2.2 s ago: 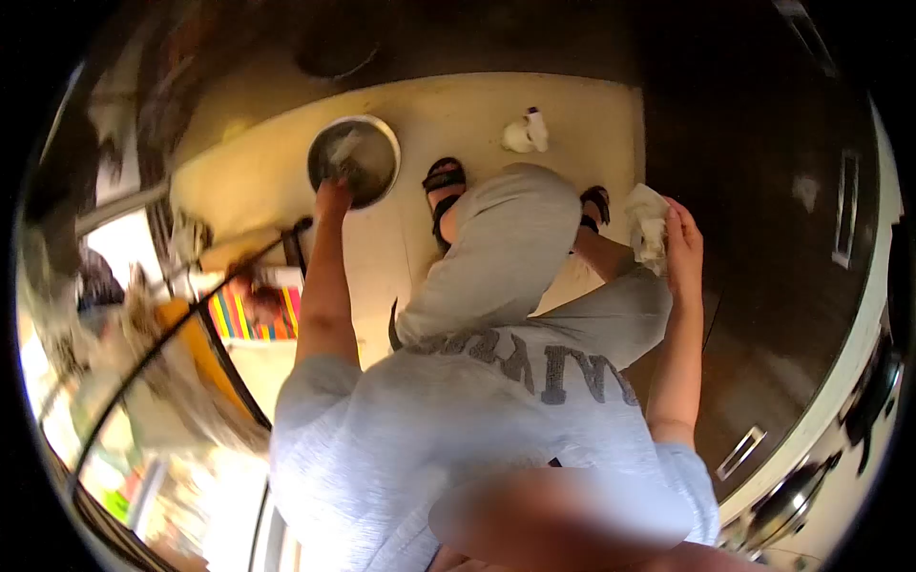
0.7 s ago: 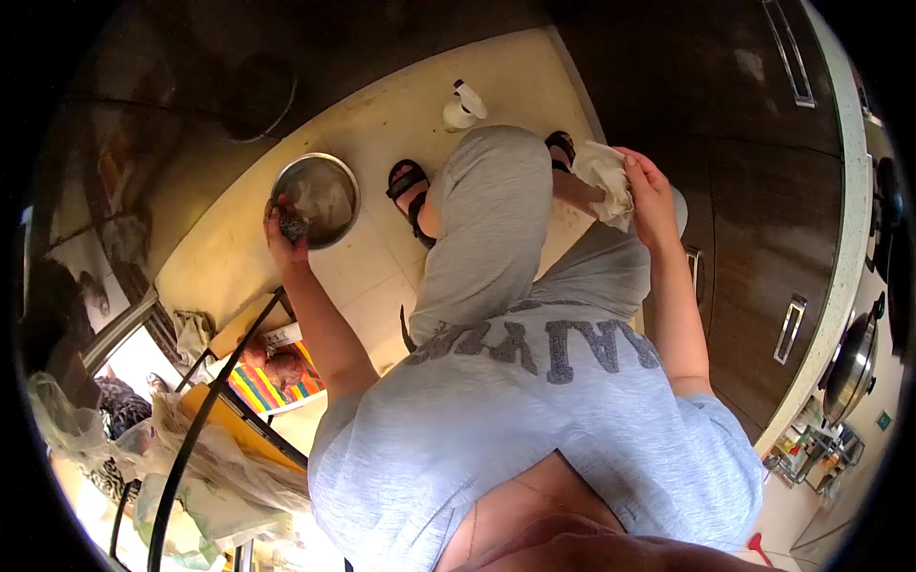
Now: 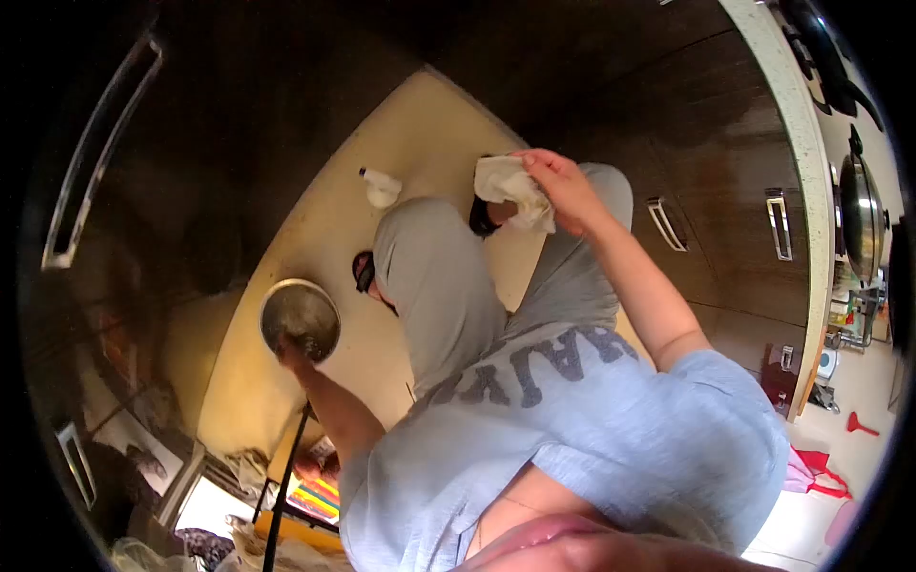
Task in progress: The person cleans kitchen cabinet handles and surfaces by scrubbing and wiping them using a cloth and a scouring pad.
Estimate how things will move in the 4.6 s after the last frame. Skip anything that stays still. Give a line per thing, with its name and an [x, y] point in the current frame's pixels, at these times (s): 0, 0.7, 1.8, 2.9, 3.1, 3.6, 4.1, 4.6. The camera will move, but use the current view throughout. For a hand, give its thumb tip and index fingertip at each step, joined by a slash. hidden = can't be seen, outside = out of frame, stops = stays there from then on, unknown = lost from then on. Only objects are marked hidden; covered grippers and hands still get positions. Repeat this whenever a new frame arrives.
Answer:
steel wool scouring pad: [298, 342] [586, 114] [565, 64] outside outside outside outside outside
white cloth: [512, 190] hidden [547, 71] outside outside outside outside outside
left hand: [279, 334]/[278, 335] [595, 118]/[578, 79] [569, 55]/[539, 45] outside outside outside outside outside
right hand: [527, 156]/[512, 158] [586, 119]/[551, 108] [575, 58]/[550, 50] [567, 56]/[552, 48] stops

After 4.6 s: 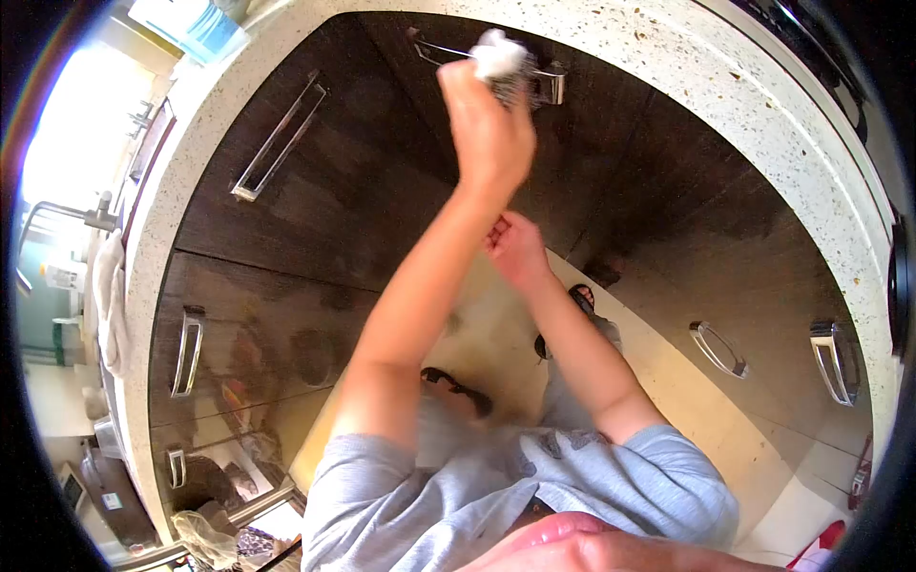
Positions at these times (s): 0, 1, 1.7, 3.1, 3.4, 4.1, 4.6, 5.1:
steel wool scouring pad: [514, 86] [506, 100] [456, 82] [394, 46] [381, 39] stops
white cloth: [498, 56] [510, 69] [456, 61] [395, 28] [377, 18] [397, 51] [370, 17] [386, 41]
left hand: [519, 91]/[490, 67] [510, 99]/[494, 76] [452, 89]/[446, 67] [381, 57]/[382, 37] [385, 45]/[376, 24] [379, 68]/[383, 49] [385, 30]/[361, 10] [375, 49]/[383, 30]

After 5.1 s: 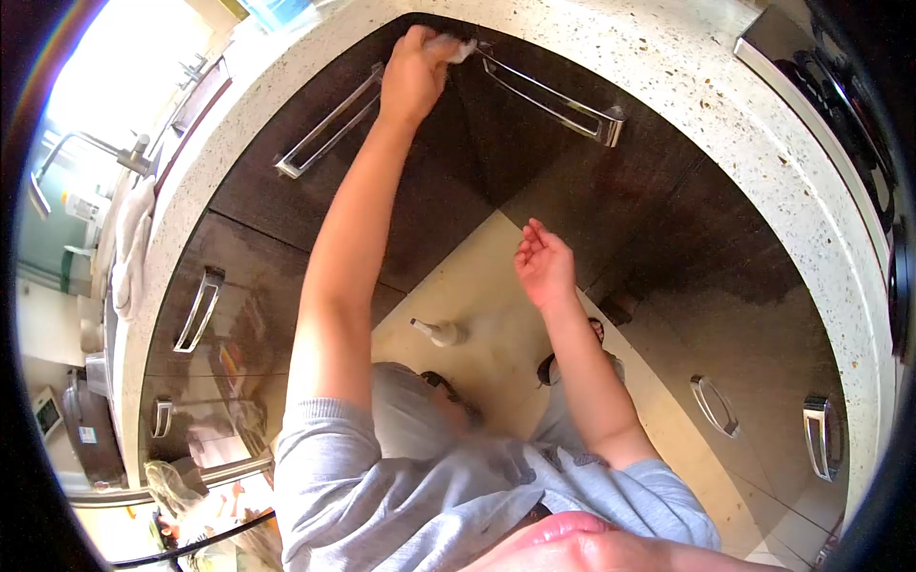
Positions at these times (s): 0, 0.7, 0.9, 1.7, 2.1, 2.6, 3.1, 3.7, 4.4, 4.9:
steel wool scouring pad: [455, 53] [454, 58] [454, 60] [560, 94] [625, 126] hidden hidden [590, 107] [614, 138] [624, 116]
white cloth: [455, 49] [461, 72] [437, 31] [630, 123] [643, 170] [653, 143] [634, 113] [610, 97] [640, 122] [644, 152]
left hand: [443, 55]/[455, 38] [441, 72]/[458, 58] [444, 52]/[442, 38] [592, 121]/[604, 98] [608, 159]/[639, 141] [618, 140]/[634, 130] [604, 111]/[604, 101] [599, 105]/[589, 84] [624, 125]/[624, 108] [617, 155]/[637, 133]

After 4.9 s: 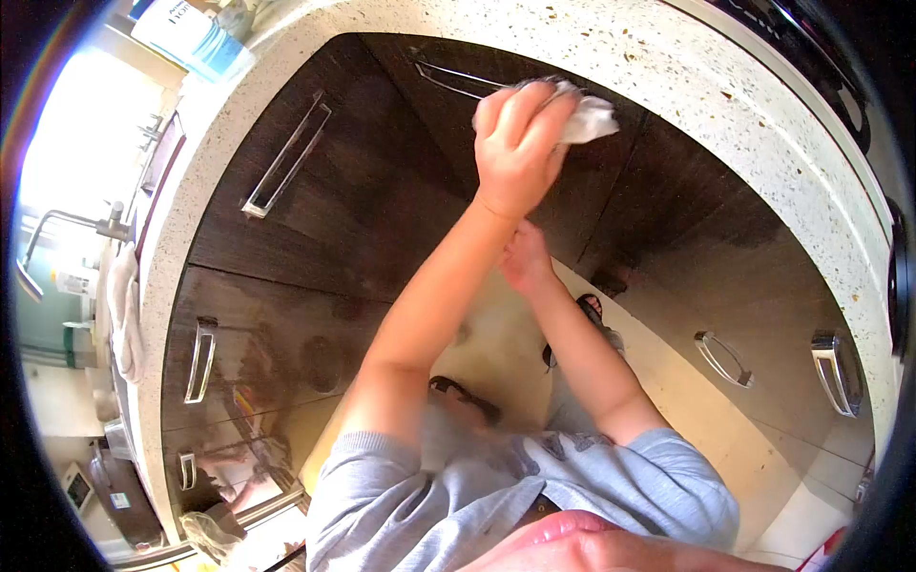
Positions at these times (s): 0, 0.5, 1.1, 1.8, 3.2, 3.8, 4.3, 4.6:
steel wool scouring pad: [558, 89] [419, 85] [512, 126] [488, 123] [469, 117] [550, 152] [474, 283] [501, 177]
white cloth: [587, 120] [380, 72] [487, 88] [469, 84] [428, 91] [525, 122] [458, 248] [513, 132]
left hand: [561, 130]/[574, 103] [400, 77]/[395, 78] [485, 99]/[467, 102] [492, 101]/[477, 96] [452, 92]/[450, 98] [531, 125]/[517, 129] [464, 267]/[452, 246] [419, 295]/[416, 271]
right hand: [512, 213]/[500, 210] [510, 217]/[500, 211] [501, 218]/[491, 214] [498, 218]/[489, 214] [521, 214]/[511, 208] [506, 212]/[495, 209] [490, 276]/[480, 258] [513, 200]/[506, 169]

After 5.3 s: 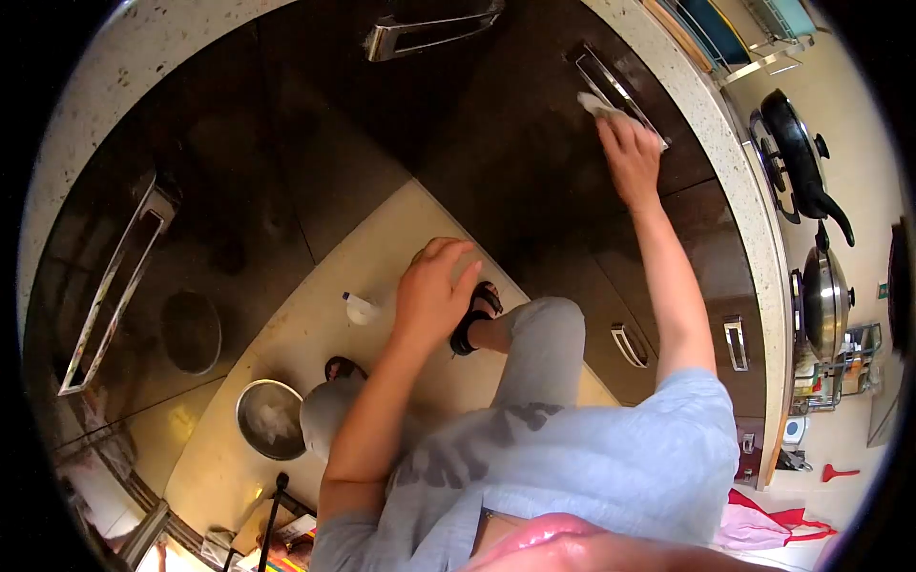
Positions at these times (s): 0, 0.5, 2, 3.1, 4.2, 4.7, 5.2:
white cloth: [595, 106] [579, 102] [598, 97] [580, 79] [610, 116] [638, 167] [643, 180]
left hand: [475, 264]/[468, 244] [478, 271]/[472, 253] [453, 276]/[448, 257] [476, 279]/[472, 261] [484, 264]/[480, 249] [471, 270]/[467, 254] [462, 272]/[458, 254]
right hand: [611, 142]/[601, 120] [600, 129]/[593, 113] [615, 126]/[609, 102] [605, 107]/[597, 88] [626, 153]/[623, 133] [648, 185]/[647, 167] [657, 199]/[653, 181]

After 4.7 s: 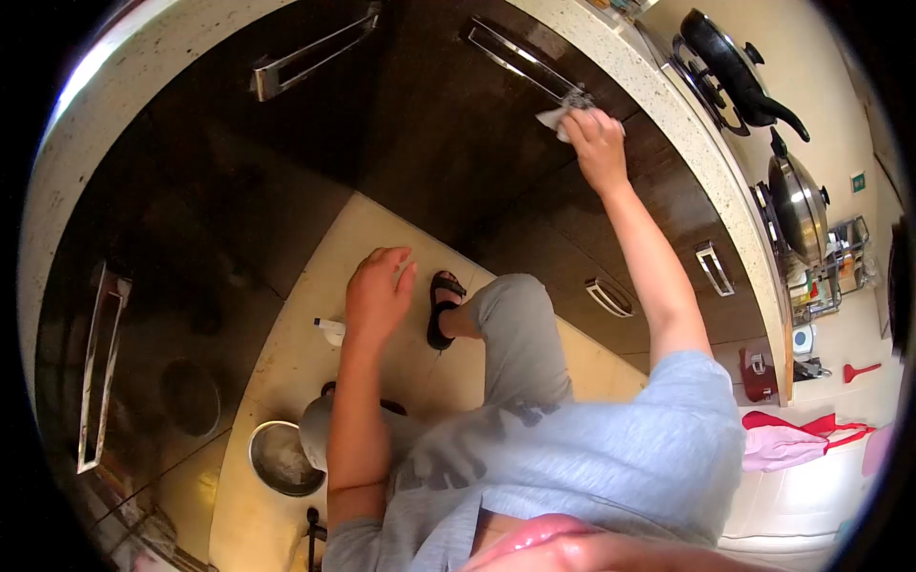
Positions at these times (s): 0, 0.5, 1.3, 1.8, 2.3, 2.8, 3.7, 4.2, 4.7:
white cloth: [557, 120] [564, 132] [574, 122] [580, 91] [558, 135] [437, 46] [475, 78] [422, 52] [443, 87]
left hand: [411, 266]/[405, 251] [403, 270]/[395, 254] [407, 274]/[399, 260] [394, 278]/[386, 262] [399, 279]/[393, 262] [388, 277]/[381, 261] [381, 281]/[375, 267] [382, 276]/[374, 260] [391, 281]/[384, 265]
right hand: [572, 135]/[565, 118] [585, 147]/[575, 130] [595, 137]/[580, 115] [595, 123]/[599, 93] [582, 151]/[570, 128] [461, 68]/[456, 57] [493, 109]/[491, 94] [451, 73]/[440, 50] [473, 103]/[453, 86]

